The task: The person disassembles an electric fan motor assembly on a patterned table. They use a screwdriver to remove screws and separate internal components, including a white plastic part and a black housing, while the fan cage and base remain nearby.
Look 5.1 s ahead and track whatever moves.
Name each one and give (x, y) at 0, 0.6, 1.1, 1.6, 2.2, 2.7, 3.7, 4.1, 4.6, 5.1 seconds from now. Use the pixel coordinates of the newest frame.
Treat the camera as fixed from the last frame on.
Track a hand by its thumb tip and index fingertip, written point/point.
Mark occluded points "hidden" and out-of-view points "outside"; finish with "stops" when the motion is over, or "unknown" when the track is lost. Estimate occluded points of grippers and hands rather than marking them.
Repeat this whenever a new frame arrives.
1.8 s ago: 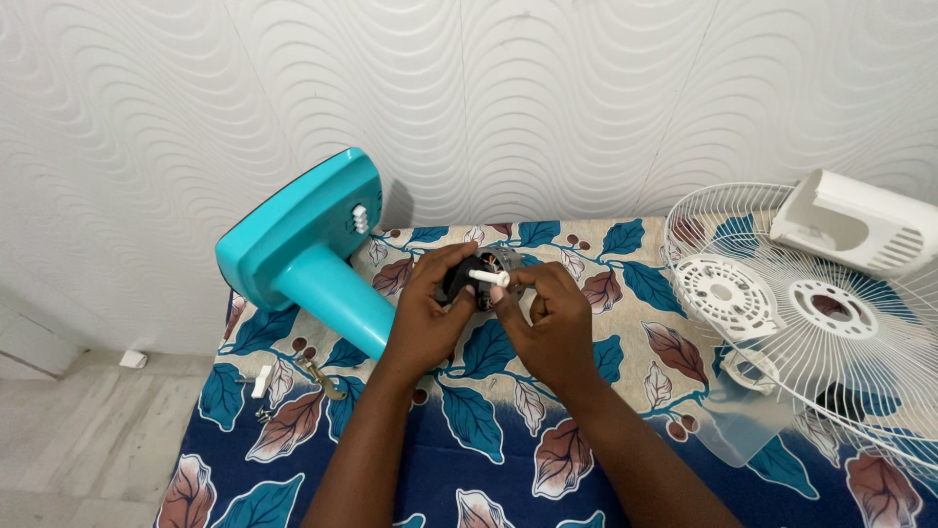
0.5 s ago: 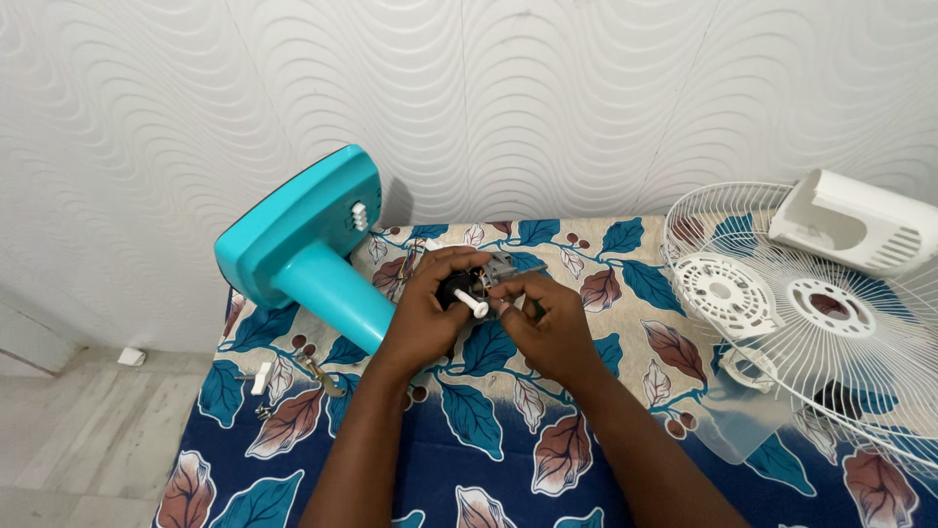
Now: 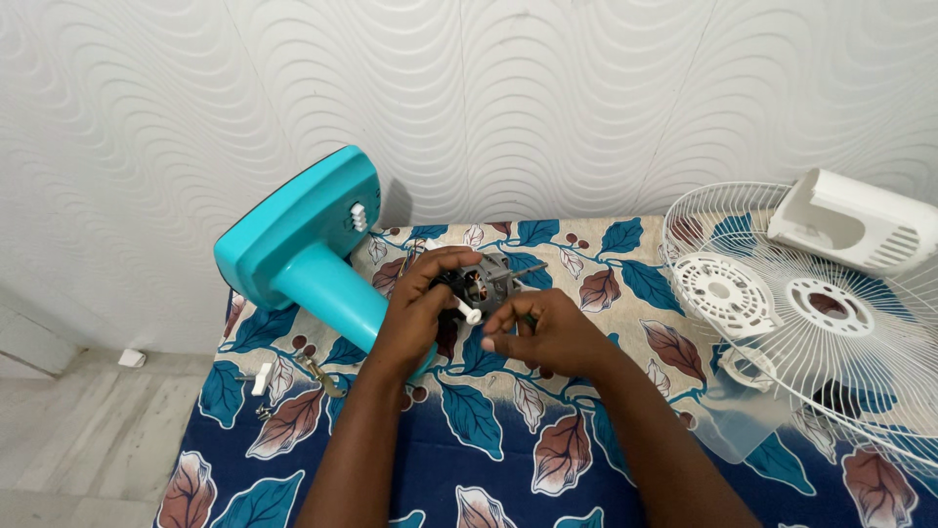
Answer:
grey fan motor with black gearbox: (479, 282) (474, 286) (480, 285) (489, 277) (496, 275) (492, 277) (492, 273) stops
white plastic oscillation knob: (466, 309) (463, 312) (463, 314) (476, 308) (485, 304) (479, 310) (482, 304) (490, 306) (485, 311) (486, 313)
black plastic gearbox cover: (450, 296) (447, 302) (447, 302) (460, 299) (470, 294) stops
green-handled screwdriver: (526, 321) (511, 337) hidden hidden hidden hidden hidden hidden hidden hidden
left hand: (449, 299)/(477, 261) (430, 280)/(458, 246) (449, 293)/(465, 250) (460, 294)/(470, 256) (478, 305)/(484, 256) (471, 319)/(459, 272) (480, 321)/(464, 282) (477, 322)/(478, 282) (476, 313)/(478, 294) (474, 313)/(475, 294)
right hand: (490, 348)/(495, 338) (478, 361)/(490, 347) (486, 322)/(519, 264) (494, 312)/(517, 268) (504, 309)/(527, 263) (501, 312)/(527, 266) (486, 317)/(511, 322) (486, 319)/(504, 312) (483, 321)/(504, 317) (486, 330)/(498, 314)

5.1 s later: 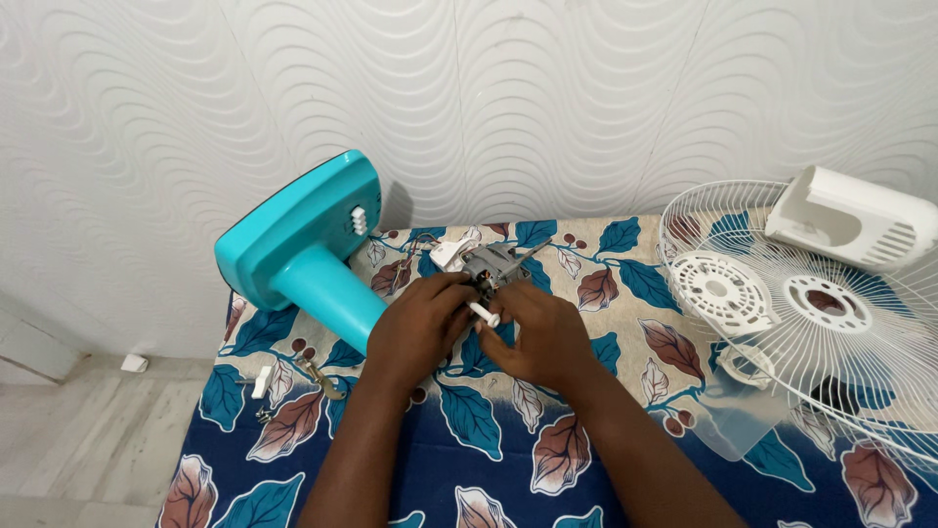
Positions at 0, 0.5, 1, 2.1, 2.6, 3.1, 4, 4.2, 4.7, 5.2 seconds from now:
white plastic oscillation knob: (484, 312) (487, 312) (485, 310) (486, 313) (488, 313) (490, 315) (527, 303) (517, 302) (509, 291) (510, 294)
black plastic gearbox cover: (467, 297) (467, 296) (464, 295) (470, 304) (470, 301) (467, 303) (499, 300) (488, 298) stops
left hand: (472, 313)/(473, 294) (474, 315)/(448, 278) (473, 311)/(451, 279) (484, 326)/(466, 286) (467, 328)/(468, 276) (461, 327)/(458, 279) (479, 328)/(472, 276) (470, 310)/(473, 278) (453, 298)/(460, 274) (448, 300)/(449, 294)
right hand: (484, 330)/(495, 314) (486, 326)/(497, 320) (484, 322)/(506, 327) (481, 329)/(500, 320) (469, 325)/(480, 275) (474, 320)/(474, 294) (503, 310)/(507, 299) (498, 313)/(500, 297) (508, 292)/(503, 293) (502, 298)/(500, 301)

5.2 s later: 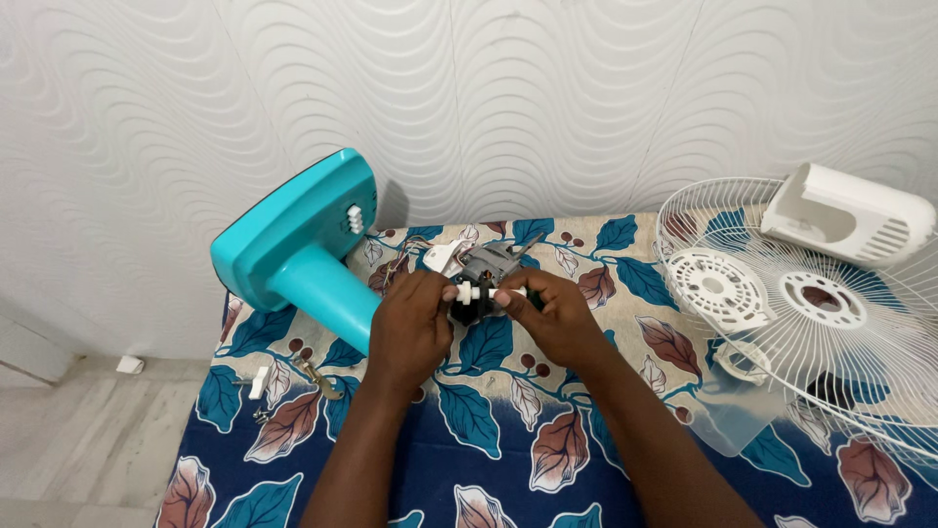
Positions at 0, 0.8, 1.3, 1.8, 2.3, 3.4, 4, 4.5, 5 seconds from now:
white plastic oscillation knob: (507, 293) (504, 293) (505, 293) (514, 282) stops
left hand: (445, 300)/(446, 294) (452, 282)/(445, 295) (453, 283)/(448, 291) (439, 272)/(444, 268) (446, 280)/(444, 270) (444, 278)/(447, 276) (445, 280)/(447, 269) (446, 284)/(447, 273) (446, 280)/(448, 279)
right hand: (499, 297)/(497, 300) (499, 294)/(499, 293) (502, 283)/(496, 308) (508, 283)/(505, 289) (505, 287)/(507, 282) stops

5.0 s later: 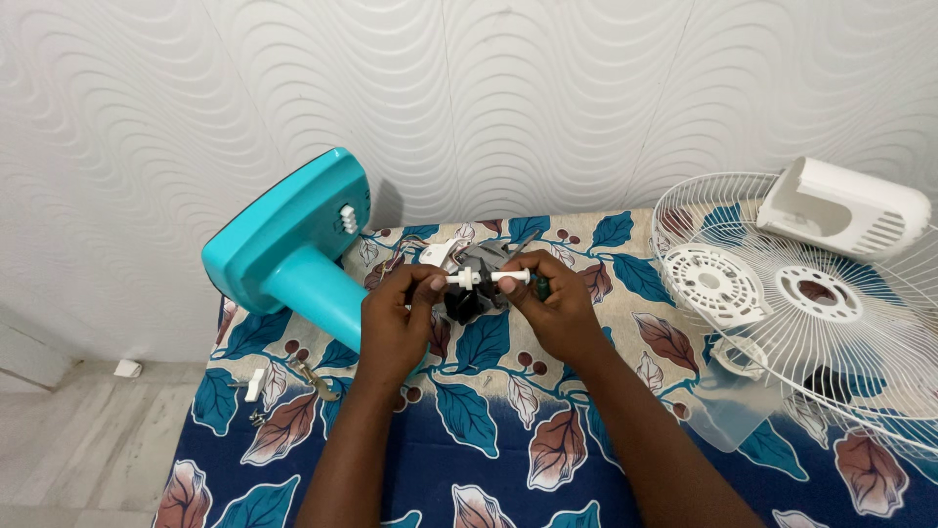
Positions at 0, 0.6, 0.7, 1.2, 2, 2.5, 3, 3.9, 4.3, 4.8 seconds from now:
white plastic oscillation knob: (511, 274) (513, 274) (512, 274) (513, 276) (513, 277) (515, 274) (520, 273) (473, 353) (481, 359) (481, 359)
green-handled screwdriver: (539, 286) (542, 287) (540, 287) (541, 287) (541, 288) (544, 286) (547, 285) (504, 340) (530, 302) (532, 303)
right hand: (503, 283)/(505, 275) (503, 282)/(506, 276) (503, 281)/(506, 275) (504, 281)/(506, 279) (505, 279)/(505, 279) (507, 279)/(508, 276) (513, 275)/(511, 279) (482, 360)/(493, 345) (484, 325)/(494, 263) (491, 328)/(496, 268)

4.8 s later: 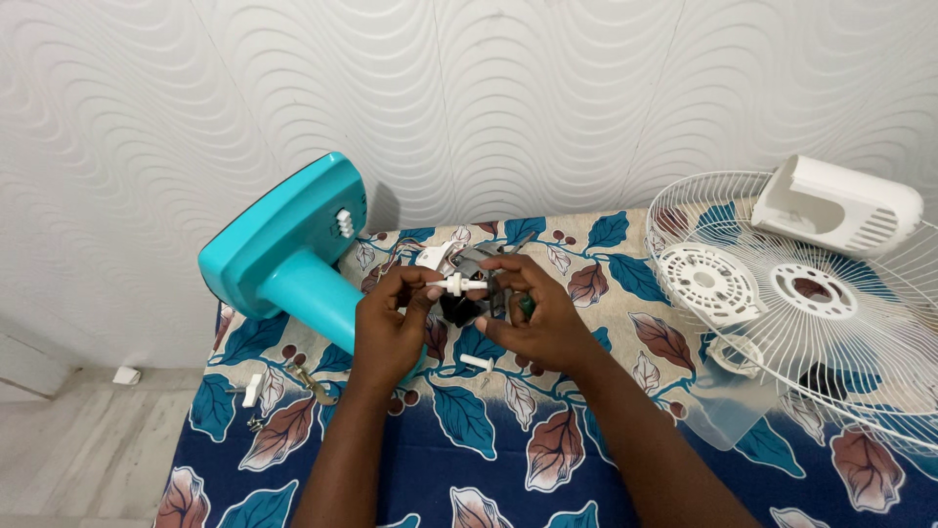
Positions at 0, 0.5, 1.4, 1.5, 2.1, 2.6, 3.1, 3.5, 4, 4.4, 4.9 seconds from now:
white plastic gear shaft: (456, 283) (456, 279) (478, 300) (479, 300) (489, 298) (573, 256) (577, 283) (580, 304) stops
black plastic gearbox cover: (495, 290) (540, 287) hidden hidden hidden (562, 316) stops
green-handled screwdriver: (526, 305) (527, 304) (529, 303) (530, 302) (543, 293) (596, 266) (597, 271) (598, 275) (563, 300) (531, 323) (509, 345)
left hand: (437, 287)/(438, 279) (438, 288)/(437, 277) (458, 301)/(460, 294) (459, 302)/(460, 295) (477, 314)/(468, 312) (492, 328)/(472, 330) (493, 327)/(469, 331) (491, 326)/(469, 328) (490, 325)/(466, 332) (487, 323)/(469, 327) (487, 321)/(470, 324)
right hand: (486, 331)/(490, 271) (524, 307)/(544, 276) (489, 320)/(488, 300) (487, 316)/(485, 298) (502, 291)/(502, 292) (574, 255)/(581, 254) (571, 283)/(584, 290) (564, 276)/(571, 289) (574, 284)/(584, 288) (500, 338)/(521, 347) (495, 370)/(500, 358)

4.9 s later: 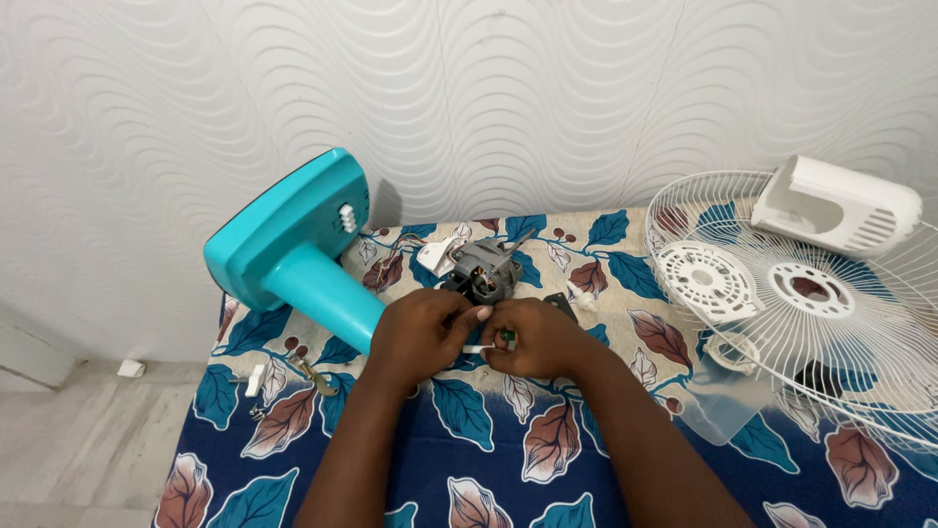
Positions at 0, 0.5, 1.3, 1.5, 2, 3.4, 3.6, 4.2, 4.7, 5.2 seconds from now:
left hand: (484, 313)/(468, 316) (467, 350)/(459, 344) (469, 368)/(464, 359) (468, 365)/(464, 359) (399, 387)/(393, 379) (277, 413)/(266, 413) (263, 418)/(262, 404) (280, 413)/(260, 401) (476, 394)/(467, 378) (478, 383)/(470, 379)

